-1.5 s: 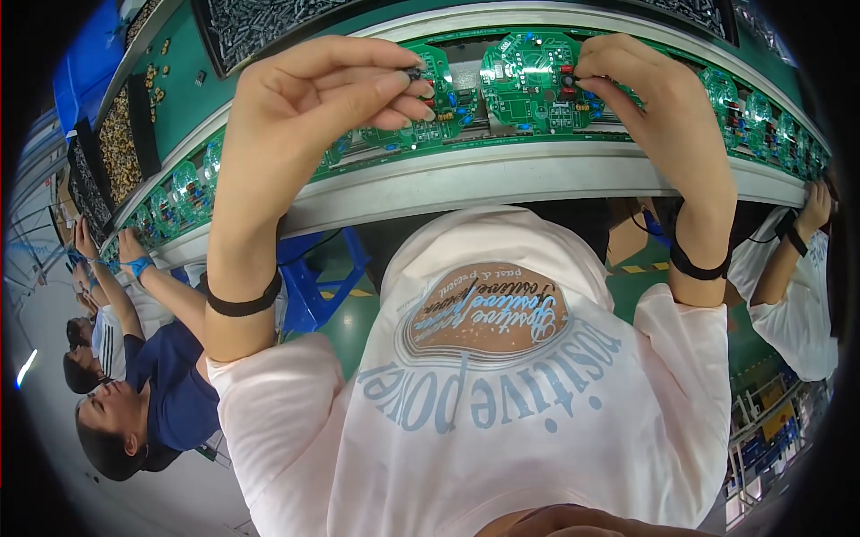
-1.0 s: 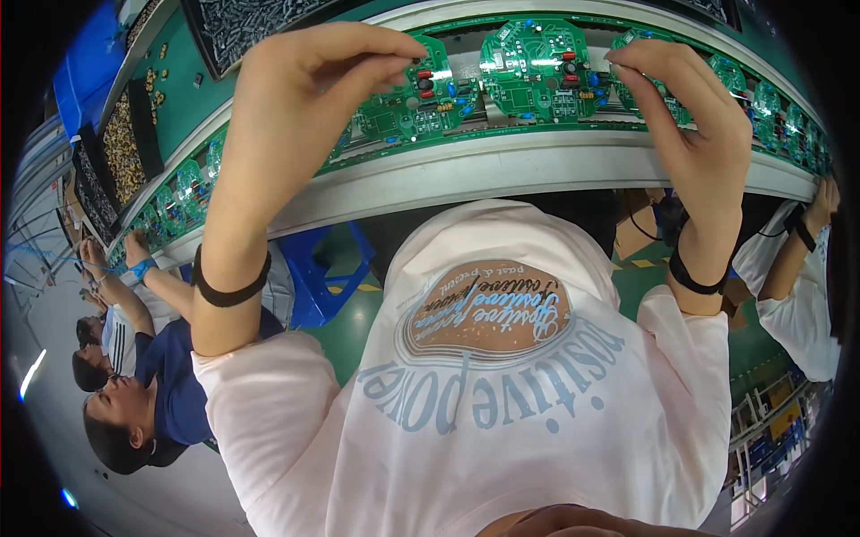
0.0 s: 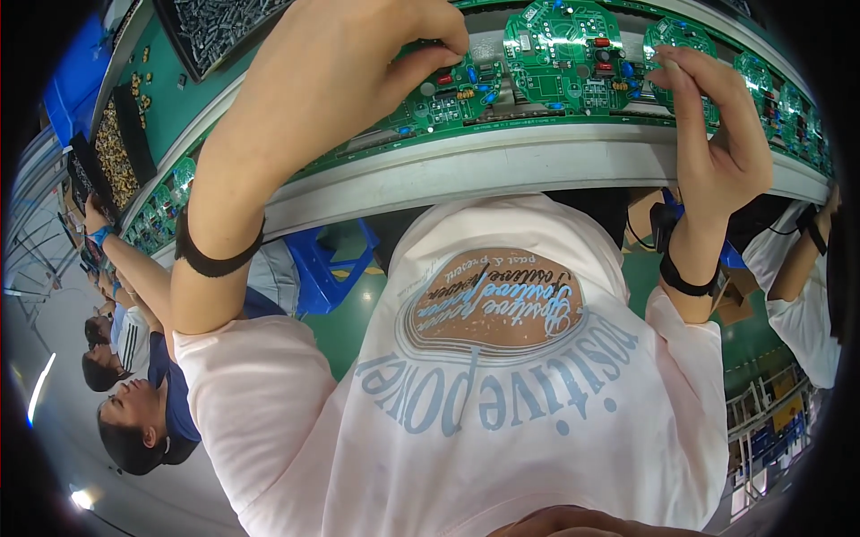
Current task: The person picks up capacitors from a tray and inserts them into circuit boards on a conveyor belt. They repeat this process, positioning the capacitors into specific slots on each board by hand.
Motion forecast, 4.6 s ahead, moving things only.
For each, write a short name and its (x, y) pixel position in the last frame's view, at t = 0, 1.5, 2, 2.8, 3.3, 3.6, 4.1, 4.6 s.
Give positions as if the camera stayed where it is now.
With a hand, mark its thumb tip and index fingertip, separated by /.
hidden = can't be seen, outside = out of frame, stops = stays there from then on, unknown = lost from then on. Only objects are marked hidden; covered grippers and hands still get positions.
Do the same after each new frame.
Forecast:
left hand: (440, 58)/(449, 43) outside outside outside outside outside outside outside
right hand: (677, 70)/(670, 48) outside outside unknown

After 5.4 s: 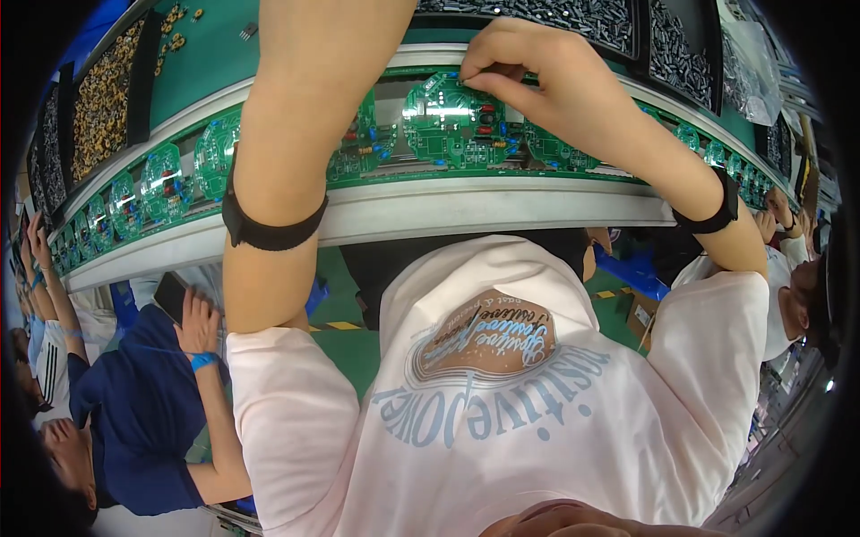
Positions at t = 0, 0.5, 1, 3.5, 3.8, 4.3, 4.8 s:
small black capacitor: hidden hidden hidden hidden (596, 38) (607, 97) (521, 129)
left hand: outside (333, 2)/outside (319, 81)/(349, 58) (381, 78)/(373, 67) (352, 23)/(350, 5) outside outside
right hand: (483, 81)/(475, 68) (487, 82)/(488, 73) (486, 83)/(492, 75) unknown

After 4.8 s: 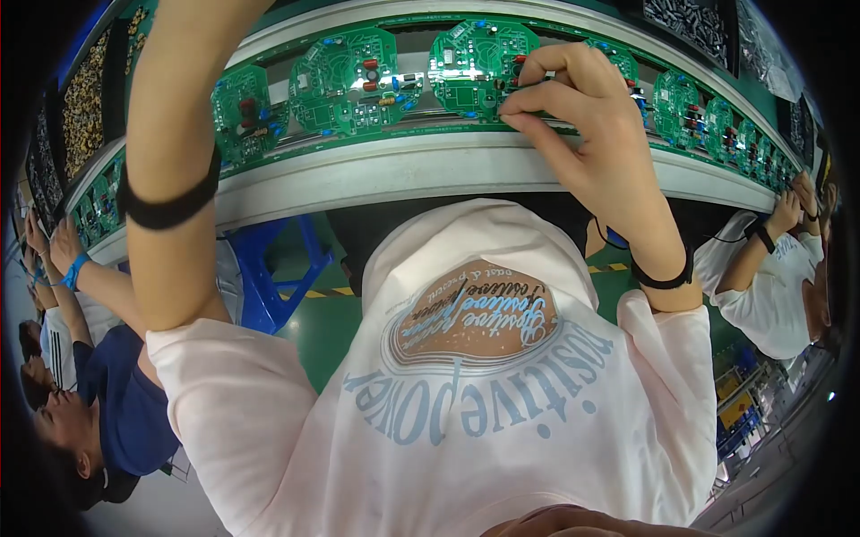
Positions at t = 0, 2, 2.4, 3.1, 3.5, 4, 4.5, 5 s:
small black capacitor: (508, 89) (523, 72) stops
small black capacitor: hidden hidden hidden hidden (685, 59) (598, 72) (563, 74) (568, 76)
small black capacitor: hidden hidden hidden hidden hidden hidden outside (421, 29)
left hand: outside (338, 137)/(338, 127) (355, 141)/(363, 127) (501, 5)/outside outside outside outside (412, 39)/(431, 22)

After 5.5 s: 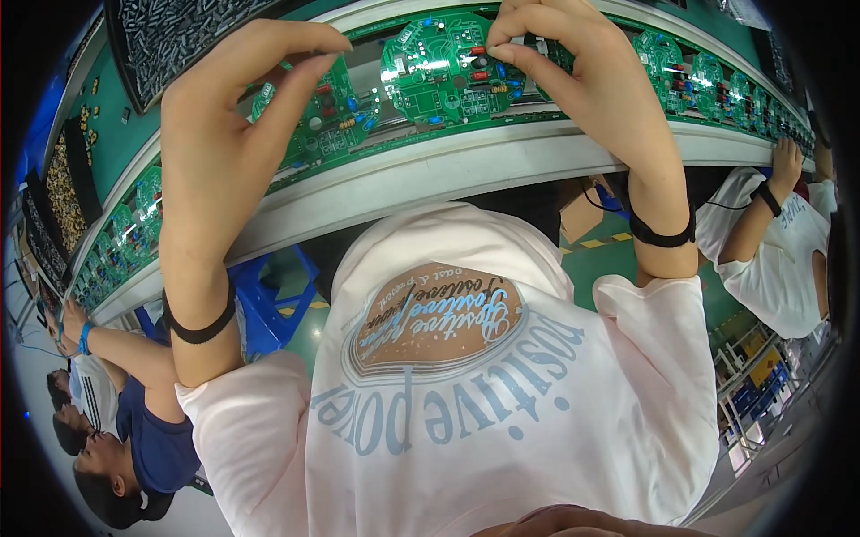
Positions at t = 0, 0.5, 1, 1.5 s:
left hand: (311, 68)/(326, 45) (316, 71)/(329, 50) (300, 77)/(315, 62) (299, 88)/(329, 66)
right hand: (501, 57)/(511, 46) (499, 55)/(502, 42) (518, 63)/(518, 48) (524, 59)/(518, 38)

